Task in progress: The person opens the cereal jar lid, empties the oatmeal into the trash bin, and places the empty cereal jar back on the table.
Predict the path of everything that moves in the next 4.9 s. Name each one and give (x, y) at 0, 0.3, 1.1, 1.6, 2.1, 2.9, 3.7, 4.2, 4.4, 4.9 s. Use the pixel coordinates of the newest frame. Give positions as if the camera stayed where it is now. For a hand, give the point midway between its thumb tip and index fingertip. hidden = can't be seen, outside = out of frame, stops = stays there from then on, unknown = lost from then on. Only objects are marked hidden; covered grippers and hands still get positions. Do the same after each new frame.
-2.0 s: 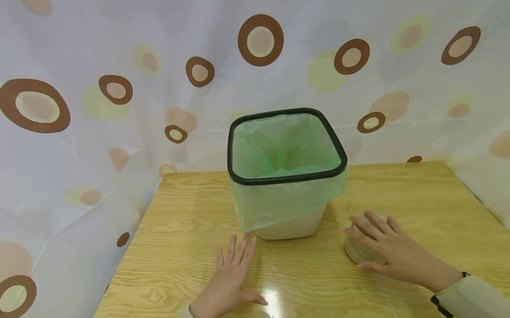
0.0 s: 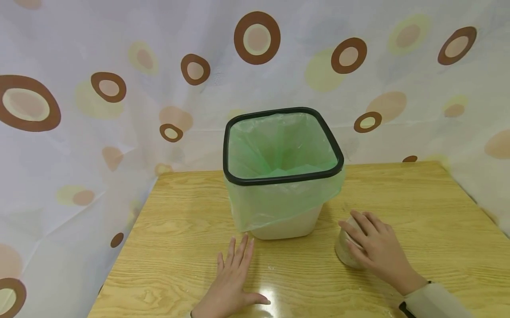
clear oatmeal jar: (350, 249) (347, 251) (341, 252) (335, 254) (327, 258) (324, 259) (317, 260) (314, 262) (312, 262) (307, 263)
round beige jar lid: (359, 234) (356, 235) (350, 237) (344, 238) (335, 242) (331, 244) (323, 245) (320, 247) (318, 248) (312, 249)
right hand: (345, 228) (342, 229) (335, 232) (329, 236) (320, 240) (316, 241) (307, 241) (305, 242) (302, 243) (298, 246)

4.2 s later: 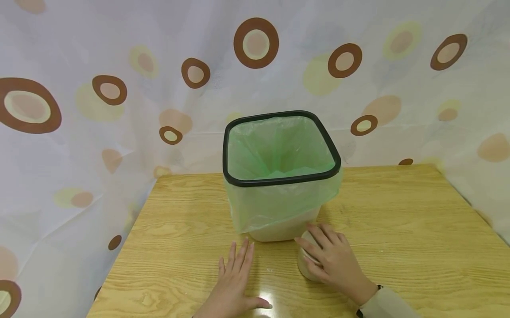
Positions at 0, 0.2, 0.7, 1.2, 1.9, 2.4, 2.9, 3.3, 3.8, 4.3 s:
clear oatmeal jar: (312, 262) (311, 263) (306, 264) (303, 265) (298, 266) (294, 267) (291, 268) (288, 269) (285, 270) (280, 271)
round beige jar lid: (318, 247) (316, 248) (310, 250) (307, 250) (302, 251) (297, 253) (293, 254) (291, 255) (286, 256) (281, 257)
right hand: (303, 243) (300, 244) (296, 247) (291, 248) (287, 248) (283, 249) (278, 251) (275, 252) (271, 254) (267, 255)

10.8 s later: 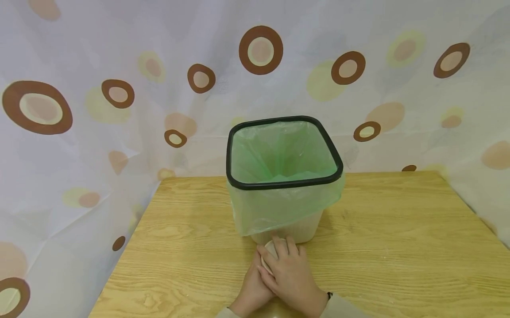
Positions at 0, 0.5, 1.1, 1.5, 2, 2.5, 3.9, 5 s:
round beige jar lid: (278, 259) (279, 261) (279, 263) (280, 265) (280, 265) (280, 267) (305, 260) (317, 258)
left hand: (283, 257) (285, 258) (288, 259) (289, 261) (290, 263) (294, 267) (289, 266) (289, 265)
right hand: (264, 253) (262, 257) (265, 267) (268, 274) (269, 275) (272, 280) (292, 266) (303, 261)

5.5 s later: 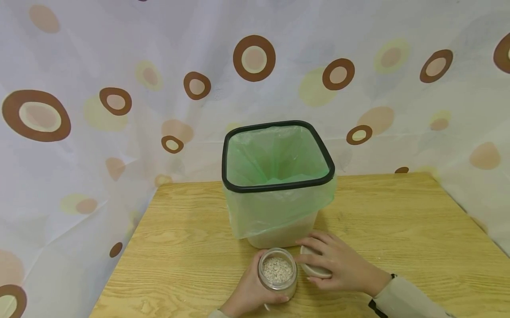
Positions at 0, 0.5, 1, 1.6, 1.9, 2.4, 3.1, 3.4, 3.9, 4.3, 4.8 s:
round beige jar lid: (317, 260) (318, 264) (320, 269) (321, 273) (322, 274) (321, 276) (321, 280) (321, 280) stops
right hand: (303, 263) (303, 268) (305, 274) (308, 278) (308, 279) (309, 282) (308, 287) (309, 288) (310, 291) (310, 290) (315, 272)

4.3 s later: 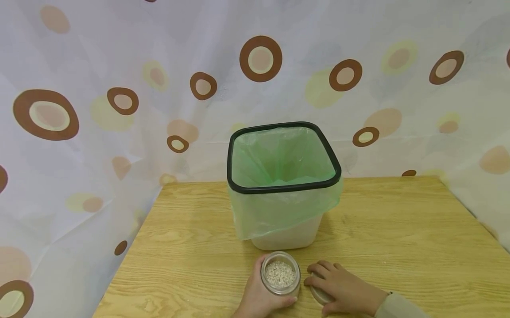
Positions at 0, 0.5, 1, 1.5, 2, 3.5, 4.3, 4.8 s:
clear oatmeal jar: (280, 277) (277, 276) (271, 273) (261, 268) (255, 269) (247, 257) (238, 253) (235, 251)
left hand: (290, 271) (287, 267) (281, 263) (273, 258) (266, 258) (259, 247) (250, 243) (247, 242)
right hand: (314, 293) (320, 275) (323, 262) (328, 251) (328, 249) (334, 233) (336, 216) (338, 209)

